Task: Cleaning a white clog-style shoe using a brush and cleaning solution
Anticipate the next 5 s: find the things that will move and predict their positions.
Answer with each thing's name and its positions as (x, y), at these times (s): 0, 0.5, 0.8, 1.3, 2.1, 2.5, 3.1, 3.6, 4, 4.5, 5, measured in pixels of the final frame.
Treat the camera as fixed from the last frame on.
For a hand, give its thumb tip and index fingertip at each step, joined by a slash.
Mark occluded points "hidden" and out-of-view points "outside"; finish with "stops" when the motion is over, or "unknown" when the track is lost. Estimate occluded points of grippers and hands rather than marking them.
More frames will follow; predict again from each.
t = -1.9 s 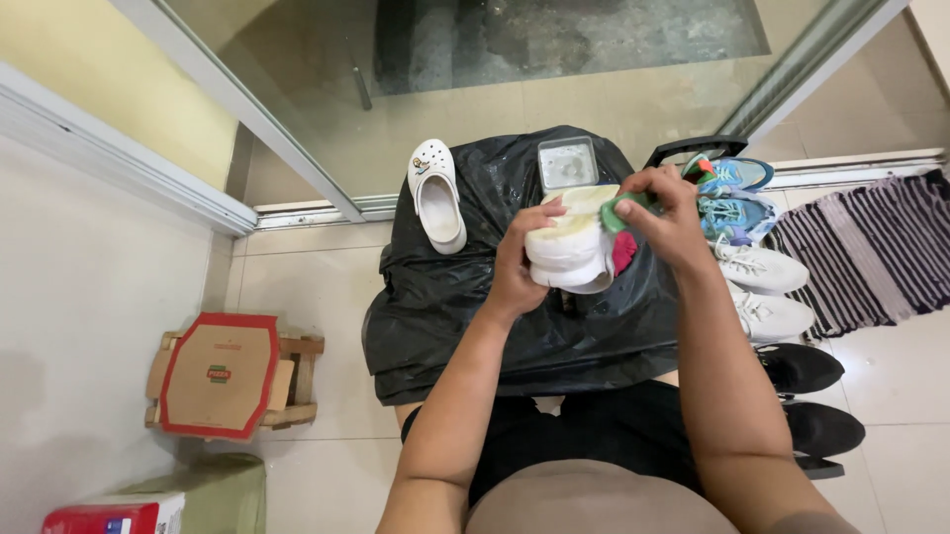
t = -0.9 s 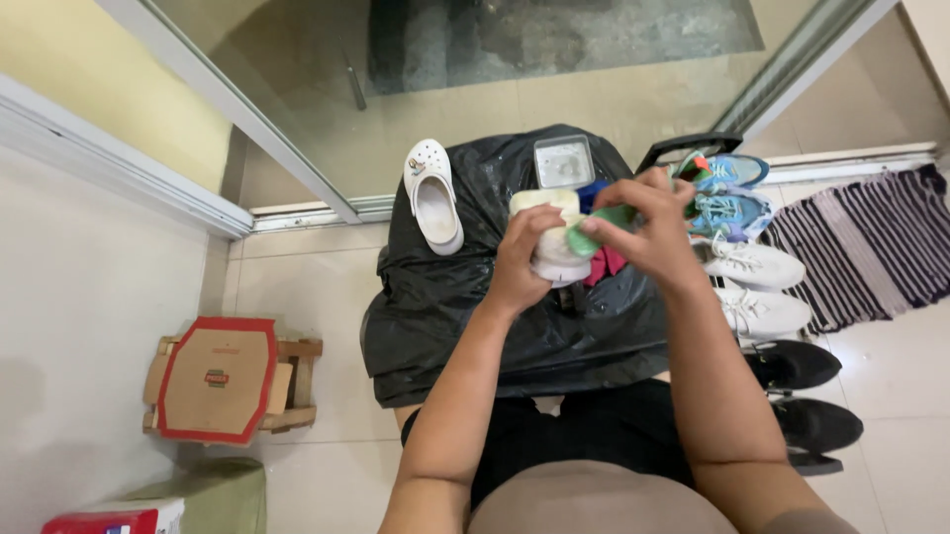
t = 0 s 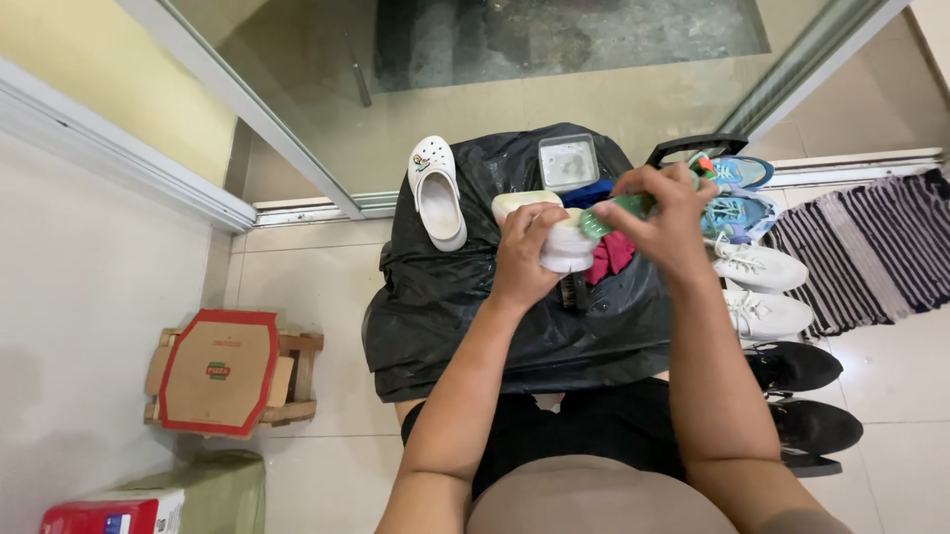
white clog shoe: (555, 234) (556, 234) (549, 234) (558, 235) (552, 275) (550, 271) (556, 251) (536, 227) (547, 216) (550, 208) (547, 206)
green scrub brush: (615, 212) (602, 231) (602, 227) (629, 220) (598, 235) (592, 241) (617, 215) (602, 220) (597, 221) (599, 216) (573, 235)
left hand: (568, 252)/(570, 217) (565, 246)/(566, 218) (570, 247)/(571, 220) (569, 248)/(567, 222) (563, 263)/(571, 228) (538, 238)/(525, 226) (595, 280)/(548, 231) (553, 250)/(517, 211) (568, 246)/(530, 204) (574, 243)/(529, 202) (569, 242)/(524, 199)
right hand: (594, 209)/(617, 195) (574, 231)/(601, 205) (574, 224)/(606, 193) (608, 215)/(645, 188) (589, 289)/(580, 203) (548, 297)/(562, 227) (582, 216)/(585, 235) (601, 209)/(598, 209) (564, 235)/(596, 204) (571, 225)/(602, 199) (533, 257)/(590, 214)

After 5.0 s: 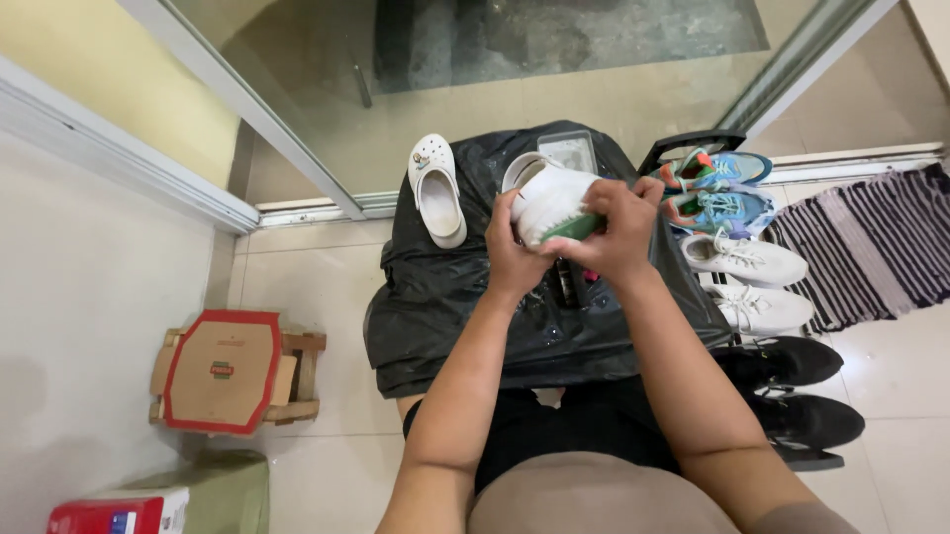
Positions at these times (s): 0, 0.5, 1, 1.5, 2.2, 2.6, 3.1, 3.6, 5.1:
white clog shoe: (549, 199) (546, 202) (539, 207) (538, 219) (559, 249) (564, 248) (568, 254) (573, 252) (548, 207)
green scrub brush: (574, 227) (589, 221) (600, 210) (613, 201) (612, 204) (618, 198) (587, 228) (607, 208) (596, 208)
left hand: (570, 234)/(526, 191) (570, 229)/(527, 193) (567, 232)/(528, 198) (570, 239)/(536, 194) (580, 247)/(543, 197) (583, 247)/(545, 197) (583, 250)/(546, 197) (583, 248)/(543, 195) (579, 237)/(525, 198)
right hand: (534, 249)/(591, 206) (553, 230)/(602, 212) (560, 222)/(606, 179) (580, 208)/(621, 173) (582, 224)/(623, 190) (588, 213)/(633, 172) (552, 249)/(600, 218) (571, 233)/(620, 181) (562, 216)/(614, 189)

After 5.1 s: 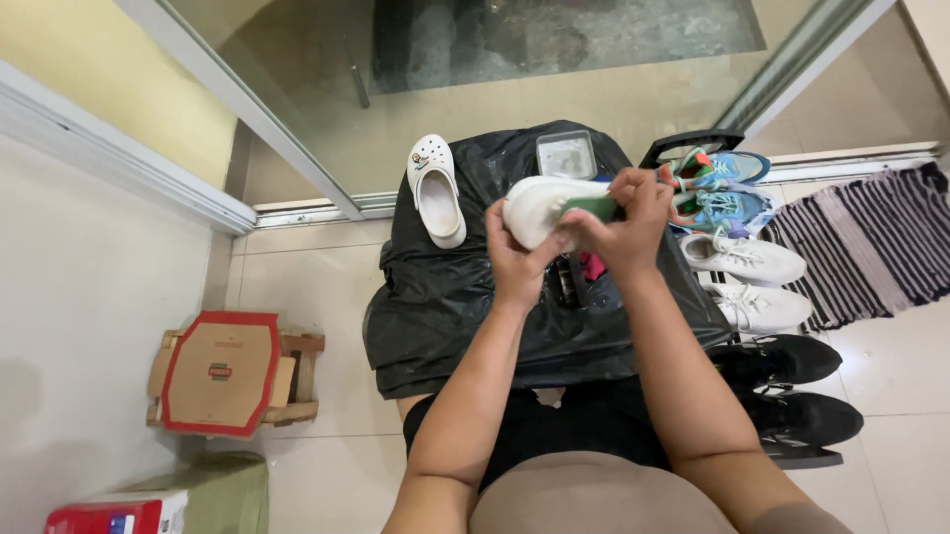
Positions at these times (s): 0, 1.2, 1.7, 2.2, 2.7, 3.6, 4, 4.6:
white clog shoe: (545, 209) (540, 187) (580, 201) (602, 221) (564, 235) (556, 233) stops
green scrub brush: (592, 209) (666, 178) (706, 189) (733, 201) (628, 225) (610, 226) (570, 226) (610, 178)
left hand: (576, 238)/(521, 200) (493, 227)/(456, 202) (514, 254)/(496, 203) (569, 277)/(537, 222) (570, 271)/(547, 215) (563, 266)/(538, 219) (562, 257)/(529, 209) (558, 262)/(525, 212)
right hand: (558, 218)/(611, 190) (661, 182)/(674, 168) (658, 192)/(679, 168) (712, 181)/(688, 156) (555, 242)/(618, 176) (545, 252)/(610, 190) (569, 231)/(568, 207) (595, 181)/(623, 173)

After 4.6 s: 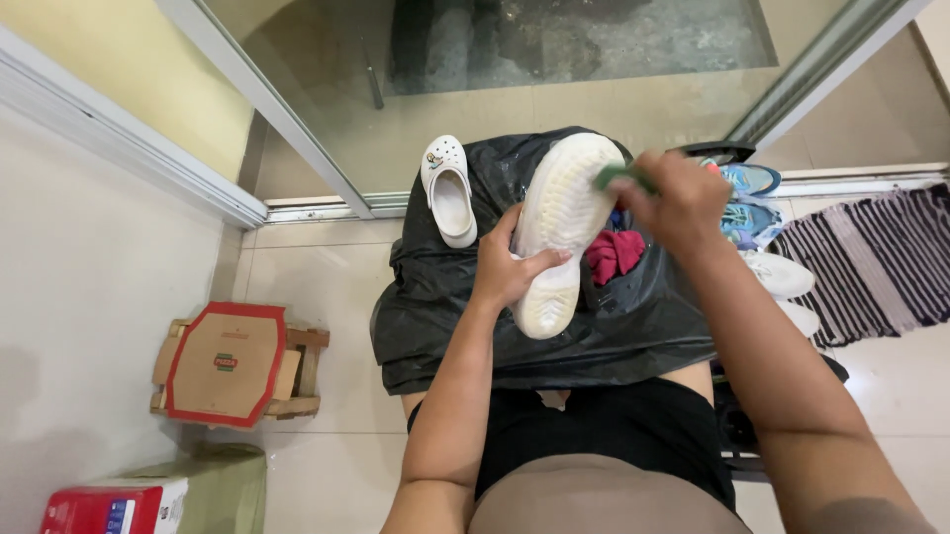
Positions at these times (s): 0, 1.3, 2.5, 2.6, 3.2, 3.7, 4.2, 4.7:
green scrub brush: (625, 177) (626, 171) (595, 220) (624, 175) (600, 210) (632, 162) (620, 187) (575, 219)
right hand: (610, 179)/(638, 173) (603, 193)/(642, 144) (580, 245)/(602, 201) (603, 194)/(637, 158) (582, 227)/(613, 191) (609, 172)/(656, 149) (597, 200)/(641, 179) (576, 234)/(571, 203)

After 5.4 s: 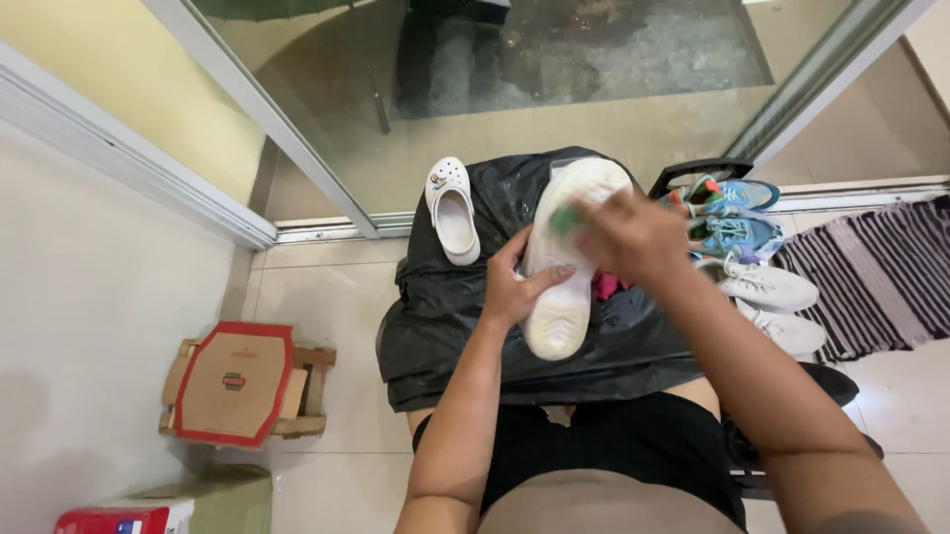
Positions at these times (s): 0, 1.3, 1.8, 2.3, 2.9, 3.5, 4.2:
green scrub brush: (574, 220) (559, 241) (604, 184) (556, 259) (610, 167) (554, 244) (548, 258)
right hand: (578, 229)/(570, 196) (562, 250)/(555, 221) (598, 198)/(601, 166) (567, 264)/(552, 243) (600, 178)/(606, 149) (562, 250)/(559, 224) (553, 267)/(545, 241)

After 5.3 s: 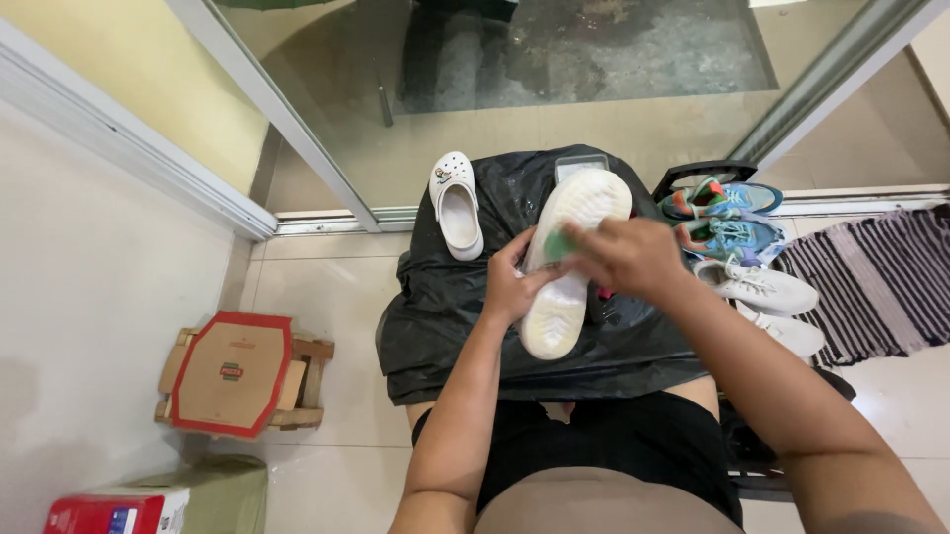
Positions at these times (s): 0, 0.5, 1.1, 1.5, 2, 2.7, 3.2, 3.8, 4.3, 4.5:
white clog shoe: (570, 258) (568, 256) (566, 255) (561, 248) (551, 238) (519, 205) (547, 229) (548, 235) (596, 254) (599, 264)
green scrub brush: (566, 245) (597, 207) (594, 240) (584, 268) (576, 278) (609, 291) (691, 268) (682, 269) (739, 215) (732, 210)
left hand: (568, 270)/(548, 228) (565, 269)/(543, 227) (561, 265)/(539, 222) (559, 260)/(535, 217) (550, 249)/(520, 210) (527, 231)/(456, 195) (569, 289)/(536, 240) (521, 303)/(521, 234) (481, 273)/(536, 225) (538, 313)/(547, 240)
right hand: (570, 255)/(565, 228) (600, 220)/(602, 191) (601, 249)/(597, 219) (586, 277)/(577, 249) (575, 291)/(572, 258) (553, 301)/(590, 246) (648, 271)/(646, 240) (626, 263)/(656, 222) (676, 217)/(692, 180) (658, 221)/(674, 179)

